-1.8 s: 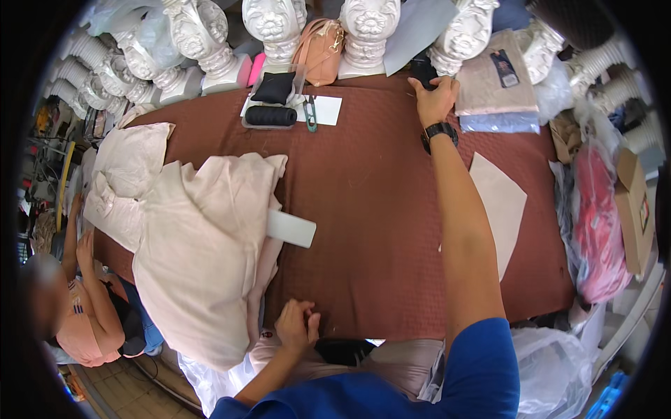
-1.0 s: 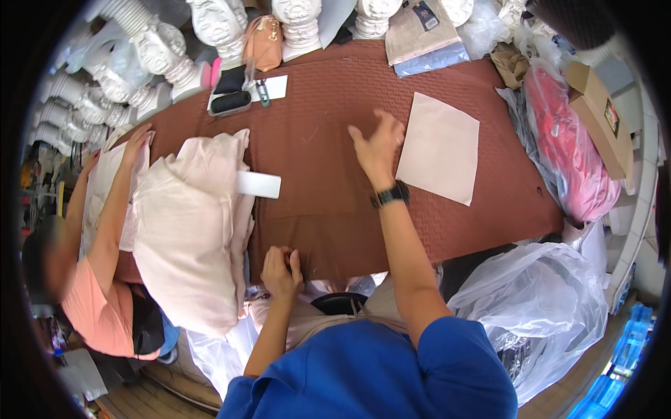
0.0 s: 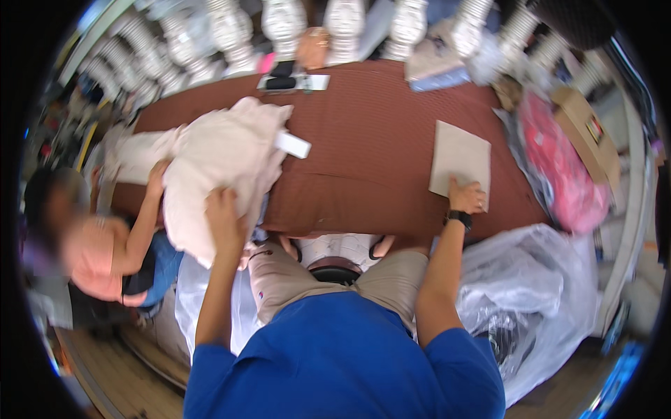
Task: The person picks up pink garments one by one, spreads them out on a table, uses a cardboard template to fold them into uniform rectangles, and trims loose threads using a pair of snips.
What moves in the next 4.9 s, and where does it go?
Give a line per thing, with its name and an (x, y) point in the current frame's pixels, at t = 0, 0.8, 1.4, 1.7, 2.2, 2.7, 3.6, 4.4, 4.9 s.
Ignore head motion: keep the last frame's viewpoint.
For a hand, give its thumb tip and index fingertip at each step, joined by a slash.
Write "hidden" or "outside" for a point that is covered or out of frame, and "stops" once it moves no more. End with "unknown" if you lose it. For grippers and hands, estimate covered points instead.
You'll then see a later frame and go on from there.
cardboard folding template: (461, 164) (489, 184) (484, 183) stops
pink garment: (222, 168) (183, 140) (308, 76) (289, 58) (355, 154) (355, 153) (358, 135) (363, 137) (351, 129)
left hand: (242, 214)/(237, 191) (116, 88)/(118, 81) unknown
right hand: (454, 177)/(477, 187) (512, 195)/(517, 199) (337, 73)/(337, 55) outside (413, 114)/(418, 107) (353, 209)/(354, 200) (414, 105)/(414, 86) (305, 63)/(313, 55) (308, 60)/(315, 57)

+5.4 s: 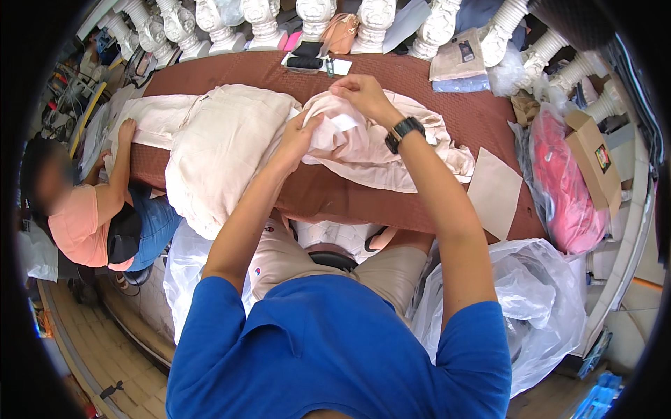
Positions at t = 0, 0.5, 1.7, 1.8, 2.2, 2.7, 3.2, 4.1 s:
pink garment: (383, 141) (377, 137) (361, 133) (363, 133) (360, 137) (368, 135) (370, 135) (376, 139)
green thread snips: (329, 67) (329, 67) (331, 68) (334, 67) (342, 94) (320, 159) (322, 156) (332, 68)
left hand: (323, 116)/(328, 115) (300, 149)/(302, 146) (305, 155)/(308, 157) (305, 152)/(309, 154) (306, 150)/(310, 152) (312, 148)/(316, 151) (315, 151)/(317, 153) (295, 171)/(293, 158)
right hand: (335, 89)/(337, 88) (318, 140)/(318, 138) (326, 71)/(337, 67) (330, 71)/(341, 69) (340, 93)/(340, 95) (327, 155)/(321, 176) (326, 151)/(323, 169) (313, 103)/(311, 95)

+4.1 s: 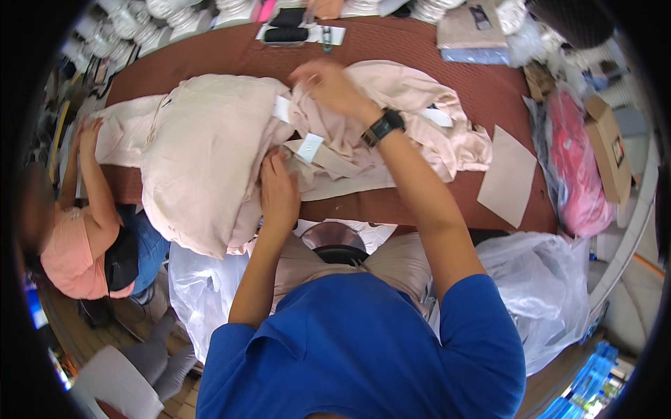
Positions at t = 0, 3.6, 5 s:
pink garment: (388, 126) (371, 31) (435, 144)
right hand: (306, 85)/(302, 74) (596, 58)/(586, 42) (522, 105)/(525, 90)

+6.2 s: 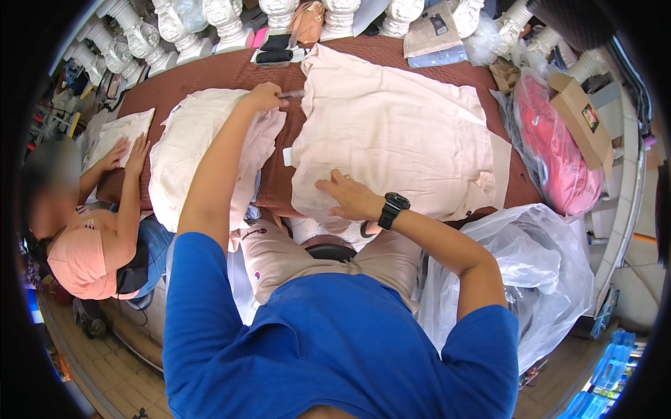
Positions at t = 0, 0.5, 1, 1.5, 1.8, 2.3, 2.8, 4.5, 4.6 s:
cardboard folding template: (501, 168) (501, 168) (501, 168) (501, 168) (501, 168) (501, 168) (501, 168) (354, 135) (352, 135)
pink garment: (393, 136) (388, 139) (391, 141) (391, 146) (395, 147) (392, 146) (382, 143) stops
left hand: (274, 106)/(272, 96) (305, 105)/(299, 99) (292, 115)/(287, 104) (291, 180)/(286, 179) (290, 184)/(283, 176) (285, 186)/(282, 168) (301, 82)/(293, 80) (298, 122)/(293, 107) (298, 121)/(294, 107)
right hand: (332, 215)/(319, 186) (320, 215)/(308, 192) (330, 212)/(329, 200) (483, 206)/(484, 202) (487, 196)/(493, 199) (485, 192)/(492, 191) (474, 131)/(483, 135) (340, 162)/(332, 148) (338, 164)/(331, 150)

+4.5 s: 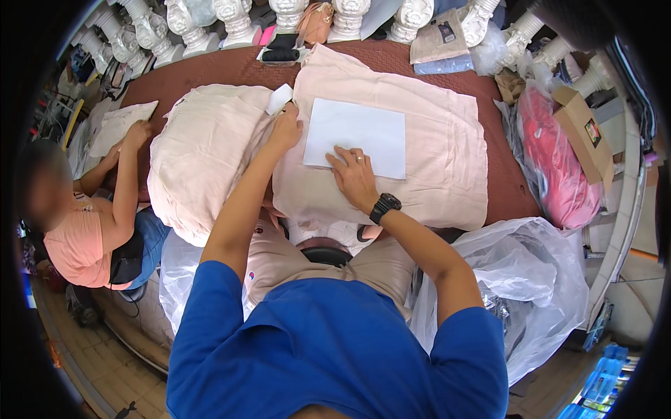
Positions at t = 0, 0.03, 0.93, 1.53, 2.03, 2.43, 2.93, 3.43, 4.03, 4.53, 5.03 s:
cardboard folding template: (355, 138) (354, 138) (364, 124) (338, 147) stops
pink garment: (383, 150) (381, 150) (384, 150) (366, 140) (366, 140) (366, 140) (366, 140) (366, 140) (387, 145) (372, 147) (371, 143)
pile of pink garments: (208, 159) (208, 159) (208, 159) (208, 159) (208, 161) (212, 162) (191, 162) (195, 155) stops
white hang tag: (279, 98) (279, 98) (279, 98) (279, 98) (278, 101) (272, 100) (265, 99) (257, 98) stops
left hand: (299, 122)/(296, 108) (300, 122)/(296, 108) (295, 113)/(293, 105) (279, 149)/(276, 142) (277, 155)/(275, 144) (178, 218)/(165, 227) (200, 199)/(181, 198) (210, 210)/(214, 208) (271, 149)/(267, 150) (269, 153)/(270, 150) (271, 154)/(272, 151)
right hand: (340, 165)/(332, 150) (338, 167)/(331, 153) (367, 133)/(357, 121) (320, 105)/(316, 101) (295, 91)/(292, 89) (247, 102)/(258, 97) (204, 105)/(210, 101) (305, 90)/(301, 88) (289, 92)/(288, 91) (300, 102)/(296, 102) (295, 94)/(294, 89)

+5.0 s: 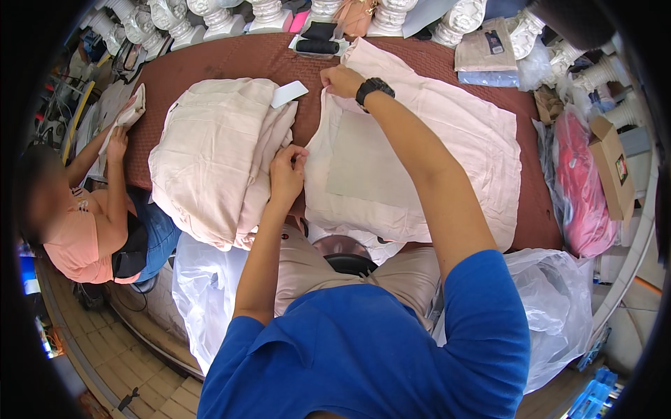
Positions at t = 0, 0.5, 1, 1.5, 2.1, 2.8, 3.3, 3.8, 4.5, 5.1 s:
left hand: (302, 158)/(303, 154) (327, 117)/(319, 113) (324, 115)/(323, 113) (316, 124)/(312, 117) (318, 123)/(312, 116) (321, 129)/(326, 119) (313, 124)/(317, 121) (318, 125)/(313, 119) (310, 119)/(313, 103) (329, 114)/(327, 102)
right hand: (329, 90)/(329, 85) (335, 88)/(334, 80) (456, 137)/(469, 130) (479, 161)/(495, 155) (504, 171)/(515, 167) stops

